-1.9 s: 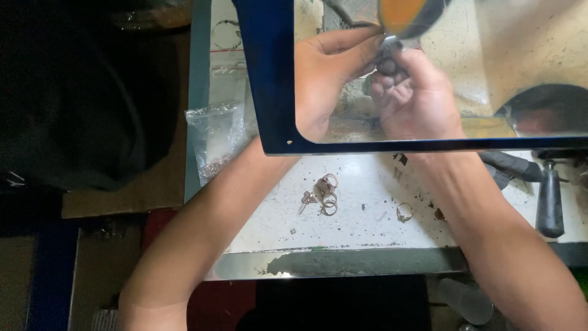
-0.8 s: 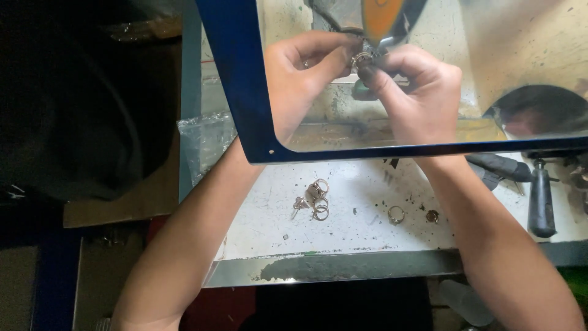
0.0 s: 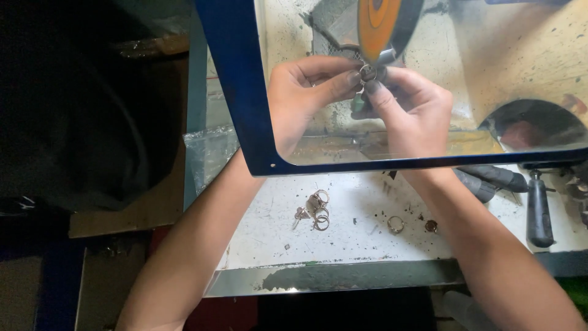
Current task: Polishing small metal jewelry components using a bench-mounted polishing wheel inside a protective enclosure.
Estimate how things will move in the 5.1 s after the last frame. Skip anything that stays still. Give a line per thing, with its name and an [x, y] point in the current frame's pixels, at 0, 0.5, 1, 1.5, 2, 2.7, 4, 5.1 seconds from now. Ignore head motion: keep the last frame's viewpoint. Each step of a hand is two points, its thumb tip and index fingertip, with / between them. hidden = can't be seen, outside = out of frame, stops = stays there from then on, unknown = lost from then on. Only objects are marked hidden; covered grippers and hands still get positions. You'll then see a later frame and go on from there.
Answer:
left hand: [358, 77]/[363, 64] [360, 69]/[361, 55] [367, 78]/[359, 57] [362, 66]/[354, 48] [368, 84]/[365, 55] [370, 67]/[359, 54] [365, 73]/[367, 63] [371, 67]/[367, 63]
right hand: [366, 83]/[364, 73] [366, 71]/[361, 71] [371, 80]/[367, 82] [365, 76]/[359, 62] [372, 86]/[373, 71] [373, 73]/[362, 69] [363, 79]/[366, 79] [371, 76]/[361, 69]

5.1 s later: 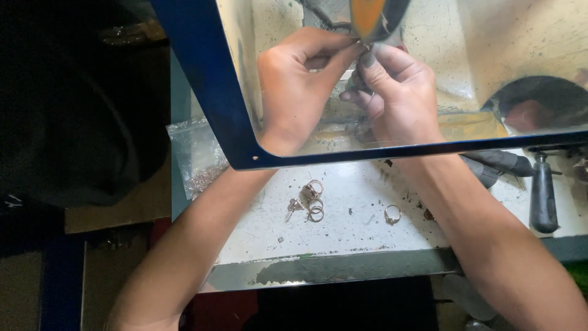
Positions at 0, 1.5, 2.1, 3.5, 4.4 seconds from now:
silver multi-band ring: [365, 47] [363, 55] [358, 44] [355, 50] [335, 45]
green polishing compound block: [352, 87] [352, 87] [352, 87] [352, 87] [362, 58]
left hand: [361, 48]/[357, 43] [356, 61]/[353, 54] [357, 51]/[355, 44] [352, 46]/[320, 38] [327, 37]/[323, 29]
right hand: [362, 57]/[352, 50] [367, 59]/[370, 51] [366, 49]/[366, 50] [357, 51]/[363, 51] [351, 70]/[367, 51]

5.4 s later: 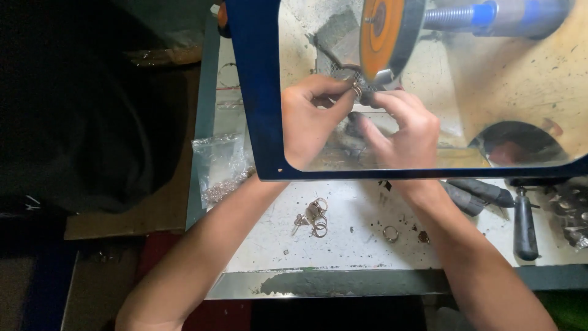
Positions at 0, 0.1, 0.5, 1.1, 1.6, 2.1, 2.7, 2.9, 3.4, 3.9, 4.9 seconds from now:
silver multi-band ring: [356, 90] [362, 92] [370, 90] [367, 87] [364, 85] [372, 93] [372, 94] [375, 93] [372, 91] [369, 96] [375, 87]
left hand: [355, 93]/[353, 83] [358, 93]/[355, 85] [368, 86]/[374, 82] [365, 84]/[371, 86] [356, 88]/[356, 88] [369, 100]/[360, 78] [370, 88]/[346, 84] [368, 88]/[346, 86] [366, 85]/[347, 89] [363, 99]/[348, 88] [373, 89]/[355, 69]
right hand: [362, 111]/[366, 97] [365, 106]/[364, 99] [377, 92]/[376, 94] [374, 89]/[373, 95] [371, 94]/[372, 87] [379, 99]/[380, 98] [377, 98]/[379, 95] [377, 93]/[378, 94] [372, 92]/[374, 90] [368, 105]/[373, 101] [378, 90]/[371, 81]

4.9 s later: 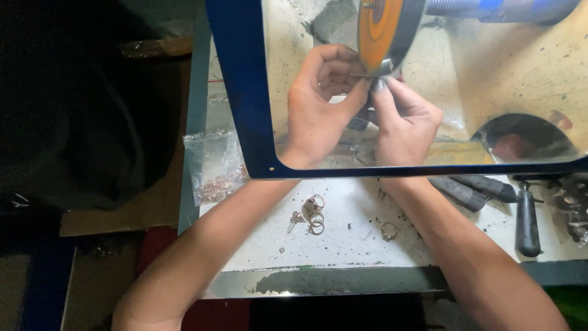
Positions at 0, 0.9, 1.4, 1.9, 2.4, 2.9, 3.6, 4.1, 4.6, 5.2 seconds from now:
silver multi-band ring: [375, 78] [371, 85] [375, 85] [371, 83] [376, 82] [374, 82] [376, 98] [370, 83] stops
left hand: [372, 80]/[354, 58] [364, 85]/[341, 59] [366, 82]/[345, 77] [367, 79]/[345, 80] [367, 78]/[346, 80] [366, 79]/[345, 81] [373, 91]/[355, 81] [364, 83]/[361, 78] [358, 80]/[351, 80] [362, 78]/[353, 80]
right hand: [378, 81]/[370, 72] [368, 97]/[373, 86] [372, 92]/[377, 87] [371, 88]/[370, 84] [376, 85]/[375, 81] [374, 83]/[372, 83] [375, 111]/[376, 104] [355, 88]/[364, 84] [362, 87]/[364, 82] [362, 85]/[364, 82]

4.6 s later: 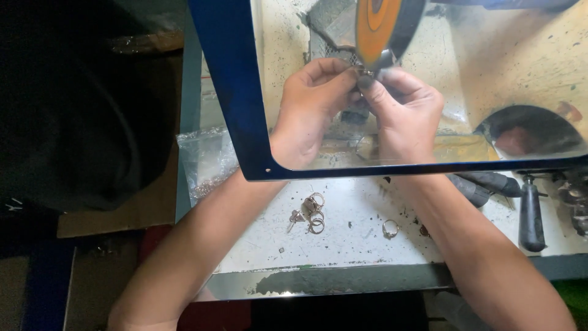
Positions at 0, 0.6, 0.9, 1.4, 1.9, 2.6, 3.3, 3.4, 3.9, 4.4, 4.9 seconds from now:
silver multi-band ring: [366, 73] [369, 72] [364, 70] [377, 93] [372, 74] [367, 70] [389, 93] [383, 89] [371, 77] [374, 75] [386, 84]
left hand: [356, 73]/[349, 72] [360, 71]/[351, 72] [357, 68]/[349, 69] [371, 89]/[371, 71] [364, 73]/[345, 75] [357, 70]/[345, 69] [376, 88]/[389, 77] [375, 86]/[381, 72] [360, 78]/[350, 67] [366, 78]/[357, 66] [366, 85]/[359, 74]
right hand: [360, 79]/[362, 75] [361, 78]/[362, 74] [358, 75]/[356, 69] [369, 99]/[370, 91] [366, 78]/[363, 84] [363, 77]/[357, 74] [386, 89]/[385, 80] [385, 89]/[386, 78] [373, 85]/[369, 84] [373, 78]/[371, 75] [387, 79]/[384, 85]

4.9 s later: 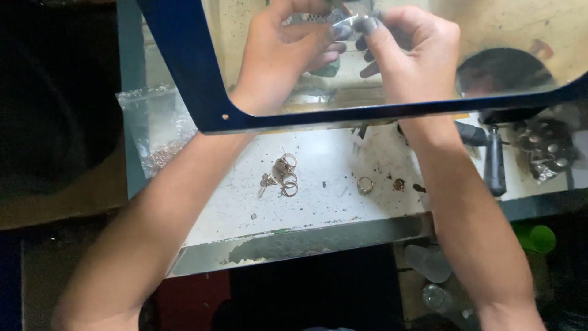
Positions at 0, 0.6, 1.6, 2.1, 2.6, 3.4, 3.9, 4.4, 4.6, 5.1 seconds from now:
silver multi-band ring: [358, 22] [386, 173] stops
thin metal ring with setting: [366, 185] [366, 185] [333, 42] [327, 13] [322, 6] [327, 15] [328, 11] [332, 13] [336, 21] [334, 18]
left hand: [336, 26]/[328, 14] [309, 28]/[321, 18] [329, 26]/[339, 24] [340, 28]/[340, 9] [328, 9]/[321, 4] [326, 16]/outside [326, 13]/outside [331, 17]/outside [328, 17]/[324, 23] [324, 18]/[323, 18]
right hand: [359, 15]/[356, 25] [408, 172]/[388, 158] [338, 29]/[333, 39] [321, 17]/[318, 12] [331, 16]/[321, 14] [333, 25]/[320, 16] [331, 23]/[321, 13] [330, 26]/[322, 15] [344, 27]/[333, 21] [338, 28]/[333, 22]

